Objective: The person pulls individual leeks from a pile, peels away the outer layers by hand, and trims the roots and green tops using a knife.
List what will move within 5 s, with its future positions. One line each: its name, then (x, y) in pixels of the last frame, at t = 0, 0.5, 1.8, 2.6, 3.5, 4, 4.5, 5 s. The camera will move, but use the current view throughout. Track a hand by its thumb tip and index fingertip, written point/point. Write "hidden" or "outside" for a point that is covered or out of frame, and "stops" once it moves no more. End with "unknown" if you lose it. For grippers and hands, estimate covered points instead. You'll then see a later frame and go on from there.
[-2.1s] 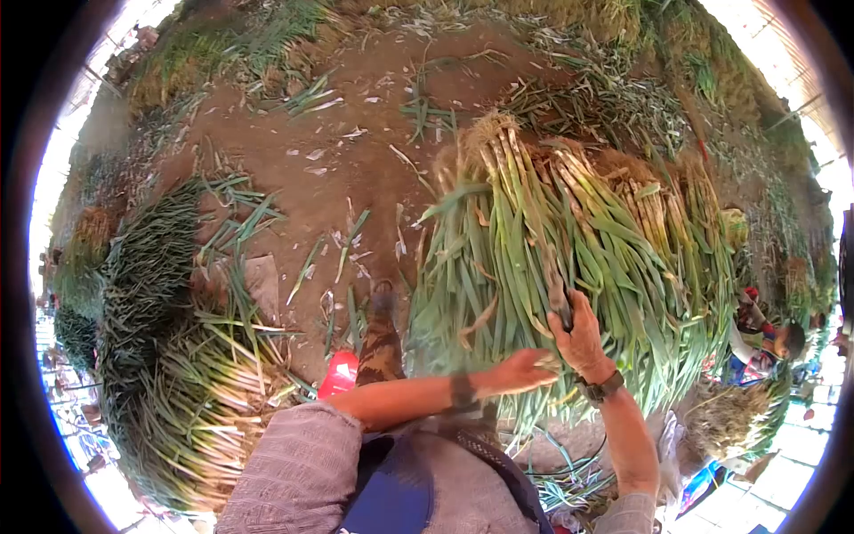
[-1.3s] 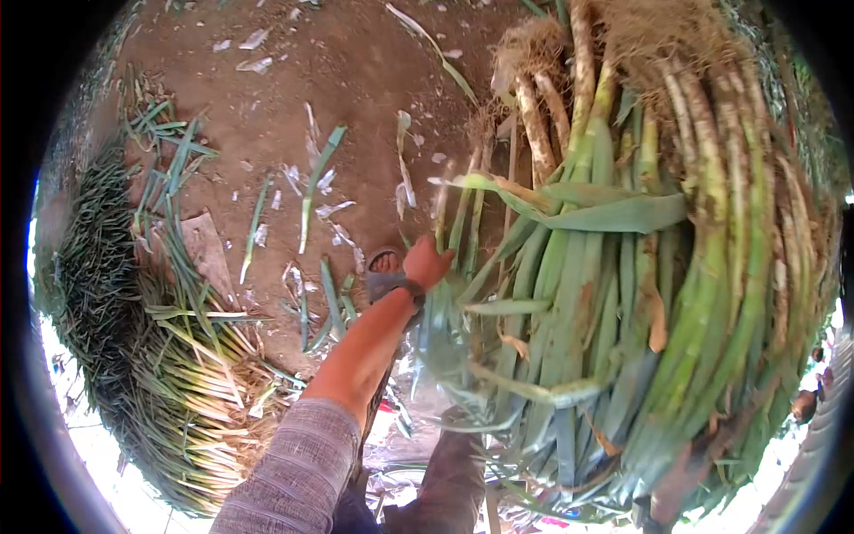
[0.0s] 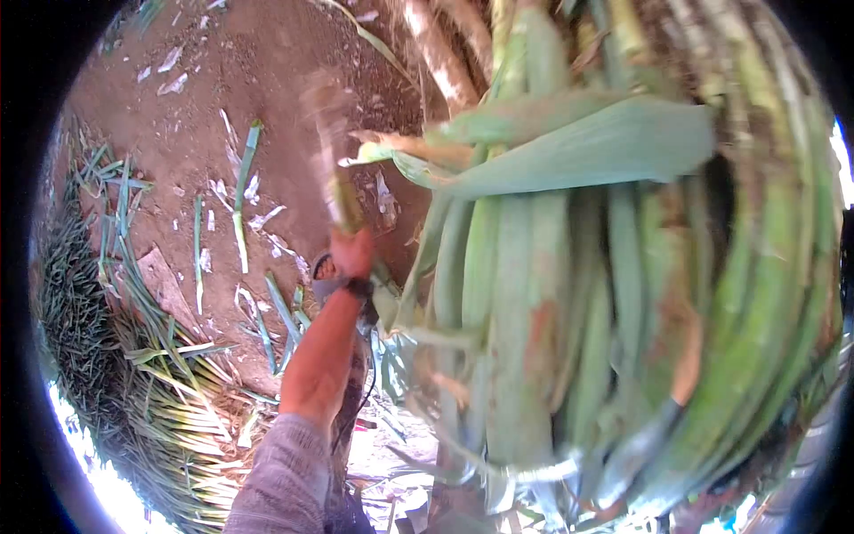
black-handled trimming tool: hidden (734, 411) outside outside outside outside outside (726, 523)
small bunch of leeks: (350, 220) hidden (775, 454) (725, 436) (770, 465) (756, 477) (733, 521) (717, 501)
right hand: (697, 429)/(719, 400) (708, 449)/(733, 417) outside outside outside outside outside outside/(727, 518)

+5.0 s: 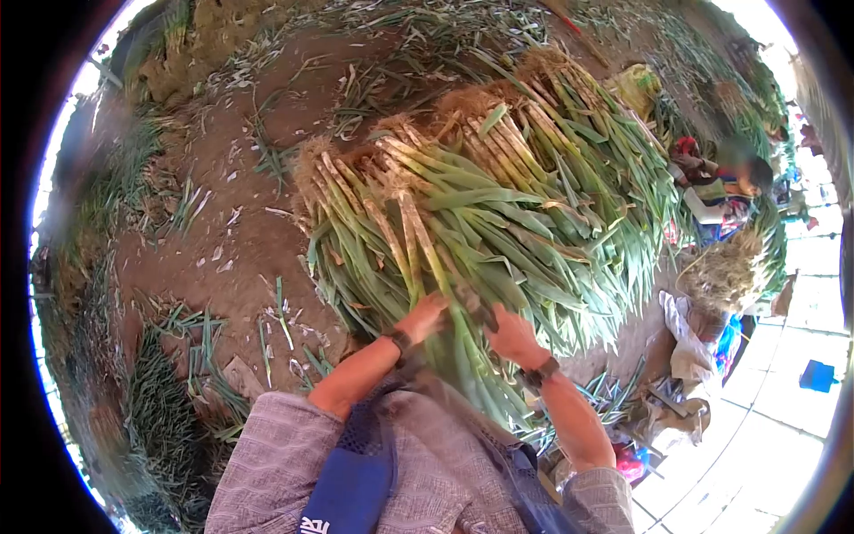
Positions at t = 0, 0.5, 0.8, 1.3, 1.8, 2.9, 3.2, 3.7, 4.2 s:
black-handled trimming tool: (478, 308) (454, 287) (497, 344) (504, 365) (501, 358) (524, 357) (543, 398) (553, 392) (517, 333)
small bunch of leeks: (434, 294) (435, 293) (428, 287) (433, 283) (430, 284) (429, 269) (430, 266) (435, 265) (446, 265)
left hand: (451, 295)/(451, 287) (446, 295)/(450, 289) (440, 286)/(448, 285) (440, 276)/(453, 278) (443, 288)/(449, 283) (435, 252)/(438, 257) (434, 242)/(434, 241) (436, 243)/(429, 239) (465, 266)/(464, 262)
right hand: (485, 324)/(496, 310) (466, 297)/(474, 283) (504, 359)/(510, 346) (510, 383)/(515, 371) (509, 374)/(515, 360) (525, 374)/(532, 361) (553, 412)/(556, 400) (566, 404)/(569, 393) (523, 345)/(529, 326)

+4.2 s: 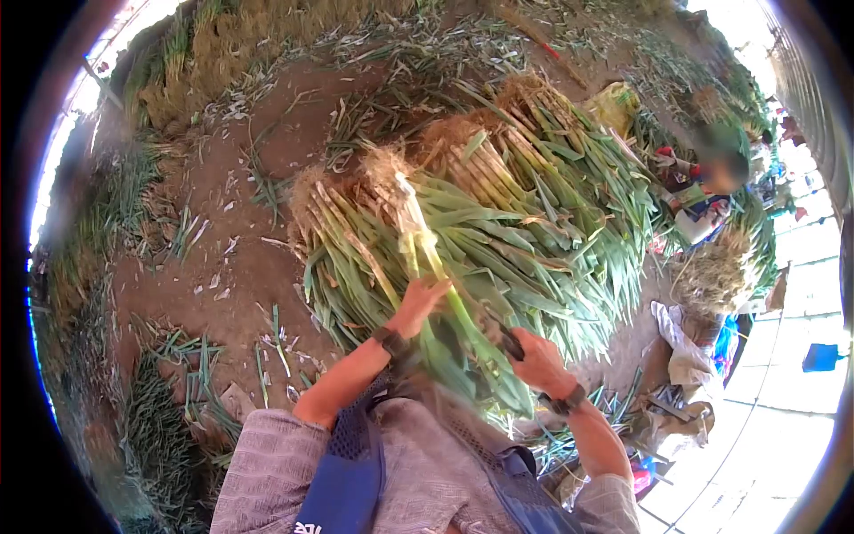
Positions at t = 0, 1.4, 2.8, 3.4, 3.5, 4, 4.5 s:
black-handled trimming tool: (503, 338) (462, 295) (448, 367) (445, 336) (445, 339) (441, 325) (447, 335)
small bunch of leeks: (432, 278) (413, 309) (376, 289) (390, 287) (392, 289) (393, 290) (395, 283)
left hand: (449, 277)/(449, 276) (409, 294)/(422, 293) (376, 269)/(382, 266) (394, 261)/(400, 263) (395, 261)/(400, 262) (396, 264)/(397, 272) (397, 245)/(390, 246)
right hand: (509, 349)/(514, 331) (471, 312)/(474, 298) (452, 378)/(455, 363) (450, 352)/(452, 337) (450, 352)/(453, 336) (446, 333)/(452, 326) (450, 351)/(456, 335)

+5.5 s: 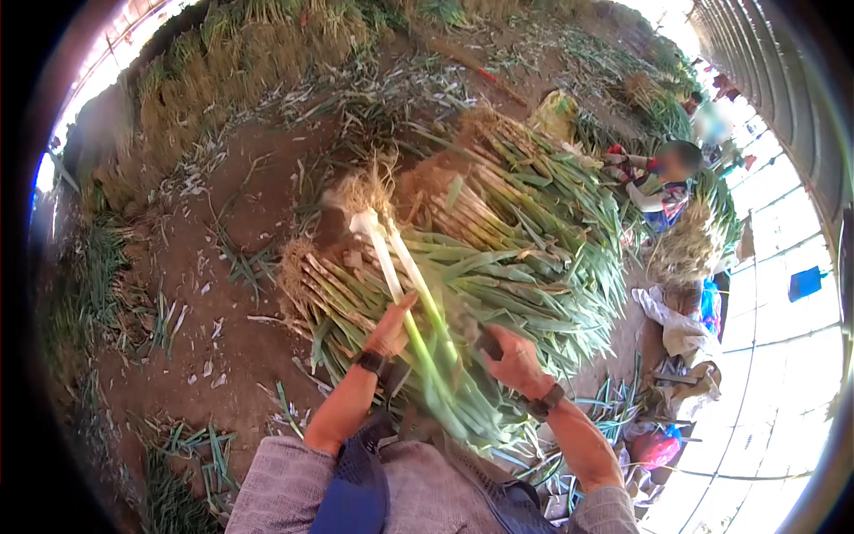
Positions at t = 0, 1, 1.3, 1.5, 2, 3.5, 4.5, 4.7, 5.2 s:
black-handled trimming tool: (482, 339) (467, 340) (469, 329) (461, 333) (447, 340) (451, 375) (411, 351) (414, 358) (457, 387)
small bunch of leeks: (416, 310) (404, 329) (402, 329) (399, 326) (409, 330) (234, 401) (292, 407) stops
single leek with long white stem: hidden hidden hidden hidden hidden (393, 346) (398, 352) (400, 354) (371, 332)
left hand: (414, 287)/(427, 293) (389, 307)/(408, 311) (391, 310)/(411, 310) (393, 309)/(410, 310) (397, 295)/(409, 308) (237, 373)/(229, 379) (418, 364)/(418, 375) (418, 361)/(418, 370) (367, 313)/(374, 316)
right hand: (485, 349)/(487, 327) (476, 349)/(472, 328) (475, 340)/(473, 320) (466, 346)/(463, 326) (453, 356)/(452, 327) (461, 390)/(464, 377) (419, 360)/(420, 349) (426, 365)/(424, 351) (465, 397)/(464, 383)

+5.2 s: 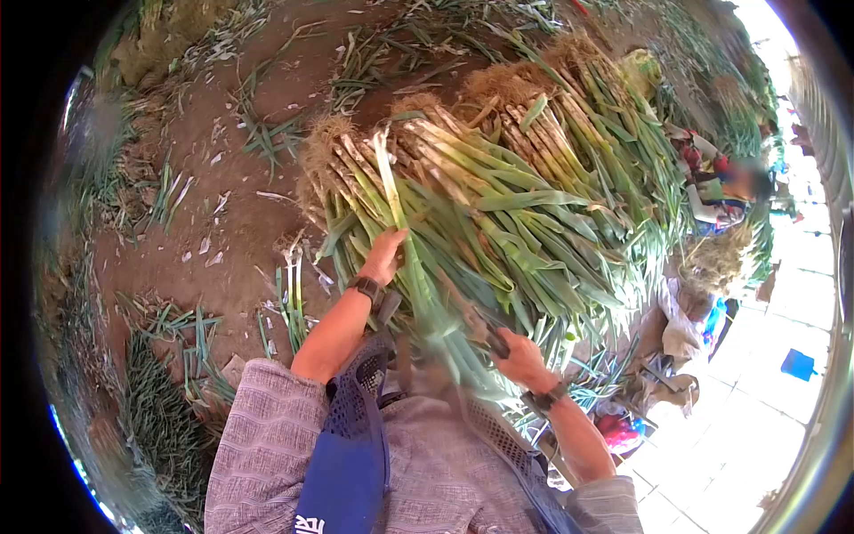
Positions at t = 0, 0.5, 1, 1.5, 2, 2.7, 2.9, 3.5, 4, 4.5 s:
black-handled trimming tool: (488, 335) (474, 317) (477, 318) (473, 325) (456, 290) (452, 304) (447, 292) (429, 276) (422, 277) (460, 257)
single leek with long white stem: (407, 247) (410, 249) (424, 266) (420, 265) (422, 271) (409, 280) (406, 281) (424, 301) (425, 303) (393, 293)
left hand: (406, 222)/(412, 224) (411, 240)/(414, 242) (424, 264)/(427, 266) (416, 265)/(424, 265) (425, 279)/(426, 278) (399, 268)/(419, 281) (392, 267)/(417, 286) (418, 295)/(432, 304) (422, 300)/(427, 308) (387, 283)/(393, 288)
right hand: (494, 350)/(497, 332) (477, 334)/(482, 315) (483, 334)/(488, 319) (478, 340)/(482, 325) (460, 308)/(464, 292) (461, 317)/(464, 302) (451, 307)/(455, 288) (438, 291)/(439, 271) (431, 285)/(431, 270) (457, 277)/(466, 260)

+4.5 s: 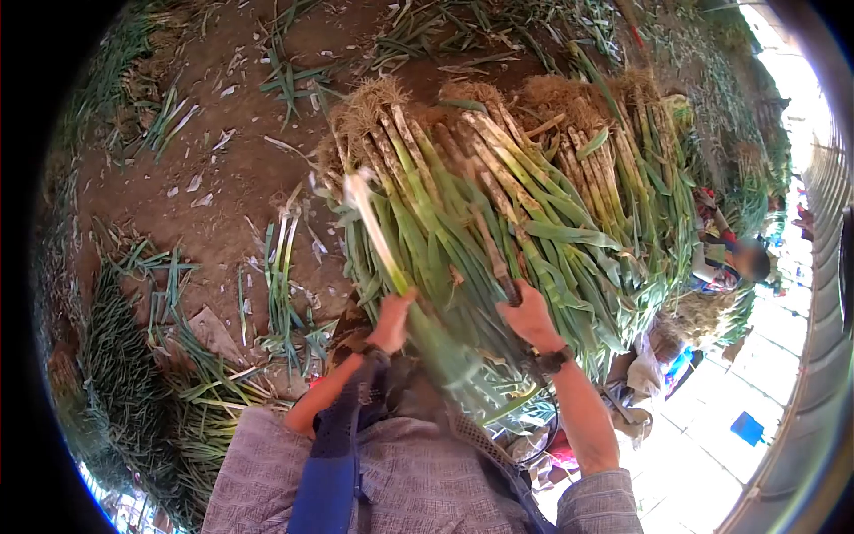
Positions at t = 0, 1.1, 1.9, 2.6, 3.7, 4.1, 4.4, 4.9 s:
black-handled trimming tool: (504, 280) (446, 200) (511, 313) (514, 348) (507, 341) (513, 356) (505, 347) (496, 329)
single leek with long white stem: (403, 287) (245, 245) stops
single leek with brown roots: hidden (395, 198) (440, 224) (455, 281) (449, 285) (473, 319) (464, 315) (455, 294)
left hand: (415, 287)/(420, 292) (362, 236)/(359, 232) (460, 237)/(452, 246) (472, 306)/(471, 316) (466, 311)/(472, 321) (489, 348)/(491, 358) (468, 337)/(453, 344) (460, 277)/(447, 274)
right hand: (498, 301)/(508, 284) (451, 217)/(455, 201) (507, 330)/(514, 312) (519, 362)/(524, 341) (517, 357)/(515, 336) (517, 370)/(524, 351) (503, 359)/(509, 341) (497, 345)/(500, 324)

